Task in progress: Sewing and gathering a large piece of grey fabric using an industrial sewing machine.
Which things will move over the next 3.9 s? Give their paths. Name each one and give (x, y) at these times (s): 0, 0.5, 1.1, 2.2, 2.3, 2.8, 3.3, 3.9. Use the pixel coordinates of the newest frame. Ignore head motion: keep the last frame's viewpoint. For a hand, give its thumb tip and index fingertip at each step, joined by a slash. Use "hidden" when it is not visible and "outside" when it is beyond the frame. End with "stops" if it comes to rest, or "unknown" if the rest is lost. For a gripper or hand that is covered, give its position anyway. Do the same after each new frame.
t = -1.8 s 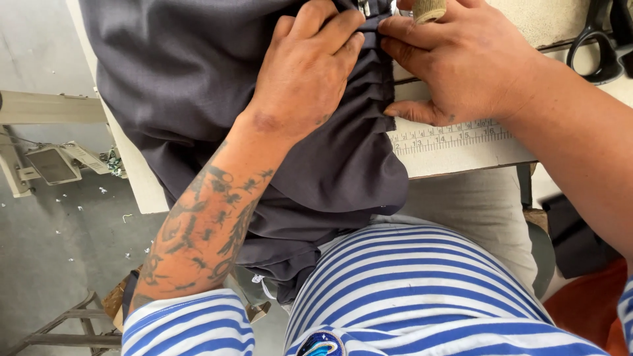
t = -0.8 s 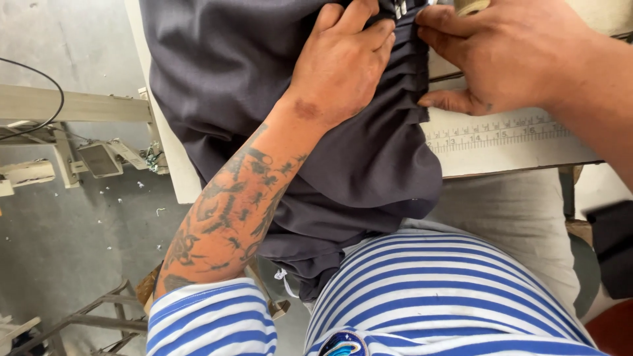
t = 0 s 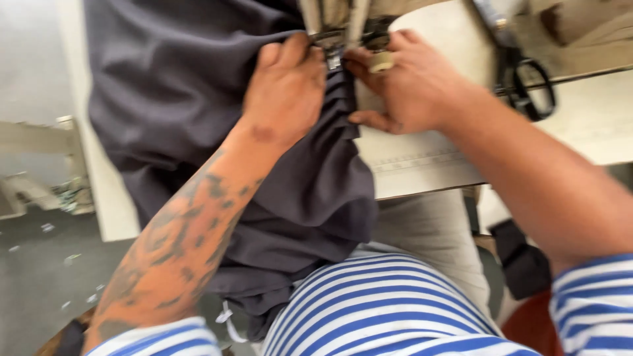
left hand: (321, 80)/(319, 75) (303, 98)/(302, 80) (320, 76)/(322, 70) (327, 103)/(327, 84) (326, 101)/(327, 84) (326, 93)/(325, 78) (324, 88)/(323, 69) (271, 140)/(272, 109)
right hand: (353, 121)/(349, 61) (347, 131)/(348, 81) (350, 129)/(351, 77) (352, 135)/(347, 81) (351, 133)/(347, 81) (353, 127)/(347, 73) (354, 118)/(345, 62) (347, 137)/(344, 88)

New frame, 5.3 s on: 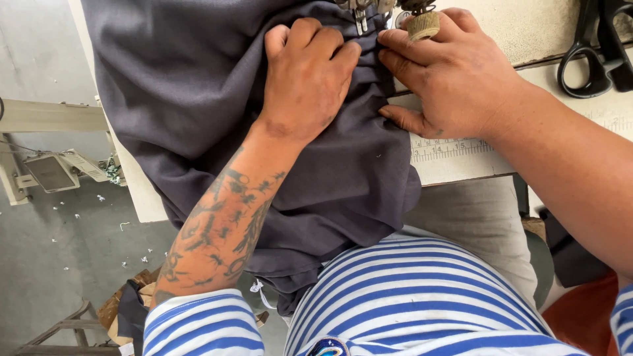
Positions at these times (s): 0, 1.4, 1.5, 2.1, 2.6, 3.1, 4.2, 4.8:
large grey fabric: (247, 119) (244, 119) (245, 119) (254, 126) (252, 106) (305, 151) (285, 161) (262, 161)
left hand: (345, 47)/(348, 56) (361, 60)/(354, 44) (360, 58)/(355, 41) (306, 156)/(292, 133) (254, 181)/(250, 176) (221, 103)/(223, 106) (232, 116)/(231, 106) (303, 123)/(304, 110)
right hand: (384, 112)/(381, 52) (390, 107)/(379, 26) (389, 103)/(377, 23) (460, 213)/(458, 206) (380, 199)/(367, 187) (520, 202)/(504, 192) (373, 234)/(390, 225) (425, 224)/(430, 213)

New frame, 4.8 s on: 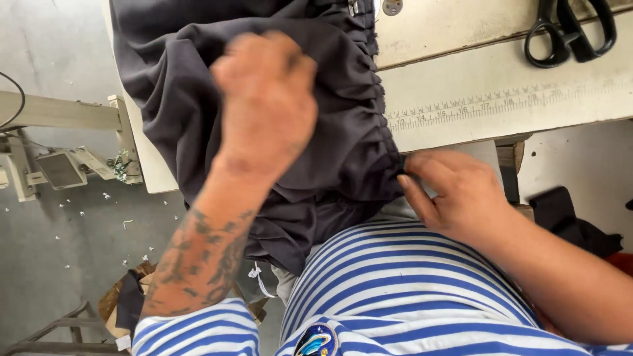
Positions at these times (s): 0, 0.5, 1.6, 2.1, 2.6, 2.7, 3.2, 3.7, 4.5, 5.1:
large grey fabric: (257, 114) (254, 98) (249, 91) (249, 91) (250, 91) (249, 90) (253, 91) (250, 92) (252, 89) (251, 84)
left hand: (292, 76)/(294, 67) (313, 69)/(318, 60) (319, 28)/(322, 47) (328, 20)/(325, 41) (348, 48)/(335, 29) (354, 61)/(336, 23) (362, 60)/(337, 18) (345, 45)/(333, 14) (314, 38)/(324, 33) (322, 42)/(320, 46)
right hand: (400, 175)/(405, 166) (370, 99)/(372, 63) (373, 79)/(363, 29) (371, 78)/(360, 20) (368, 83)/(359, 23) (370, 82)/(360, 22) (372, 77)/(361, 16) unknown

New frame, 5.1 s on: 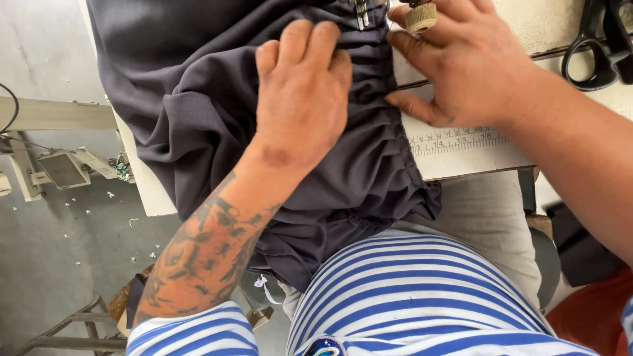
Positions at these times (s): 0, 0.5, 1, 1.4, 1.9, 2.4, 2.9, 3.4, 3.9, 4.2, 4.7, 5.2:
left hand: (335, 69)/(333, 72) (361, 81)/(356, 50) (371, 84)/(358, 43) (369, 83)/(355, 42) (369, 78)/(355, 39) (368, 62)/(352, 20) (330, 77)/(319, 79) (320, 57)/(320, 53) (375, 92)/(358, 47) (387, 95)/(359, 48) (383, 96)/(359, 45) (383, 87)/(360, 33)

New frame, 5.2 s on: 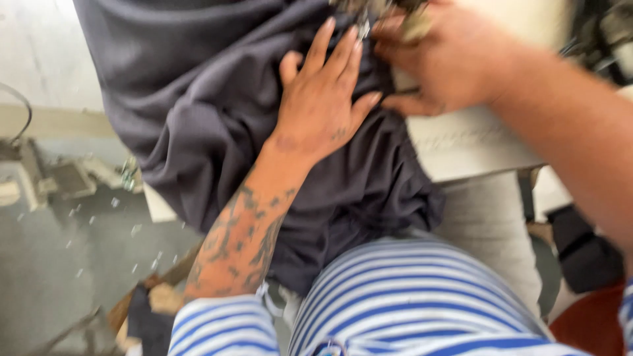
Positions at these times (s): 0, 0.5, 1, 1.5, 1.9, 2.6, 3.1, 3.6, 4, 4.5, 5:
large grey fabric: (259, 119) (257, 90) (257, 92) (252, 81) (253, 122) (255, 118) (258, 120) (269, 124) (254, 124) stops
left hand: (377, 98)/(356, 49) (375, 86)/(351, 30) (344, 89)/(341, 59) (342, 82)/(338, 55) (345, 74)/(342, 58) (329, 67)/(332, 68) (351, 68)/(338, 60) (322, 55)/(324, 51) (354, 58)/(358, 43) (350, 55)/(355, 62) (356, 73)/(331, 43)
right hand: (385, 107)/(375, 50) (387, 94)/(390, 43) (378, 126)/(377, 44) (385, 101)/(379, 68) (402, 80)/(401, 53) (385, 107)/(378, 65) (385, 108)/(378, 66) (384, 112)/(378, 70) (383, 106)/(377, 67) (386, 109)/(376, 67) (385, 80)/(382, 56)

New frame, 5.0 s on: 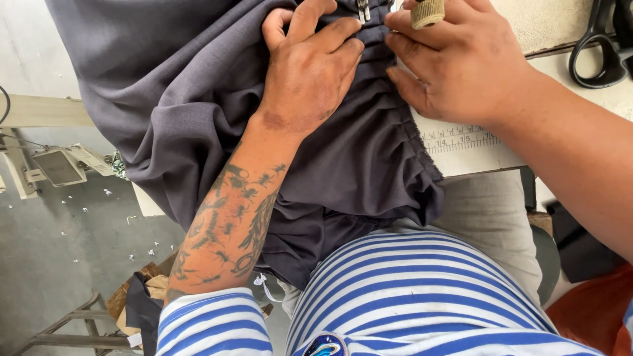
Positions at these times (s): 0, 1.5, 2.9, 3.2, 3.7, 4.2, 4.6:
large grey fabric: (249, 114) (255, 107) (255, 119) (254, 112) (254, 115) (254, 118) (253, 127)
left hand: (360, 58)/(333, 23) (360, 15)/(359, 24) (362, 50)/(361, 27) (358, 51)/(351, 8) (361, 50)/(358, 27) (280, 96)/(267, 70) (337, 66)/(329, 63)
right hand: (392, 66)/(390, 38) (387, 28)/(389, 14) (379, 123)/(387, 35) (376, 117)/(396, 23) (350, 119)/(395, 14) (341, 120)/(402, 13) (341, 121)/(399, 12)

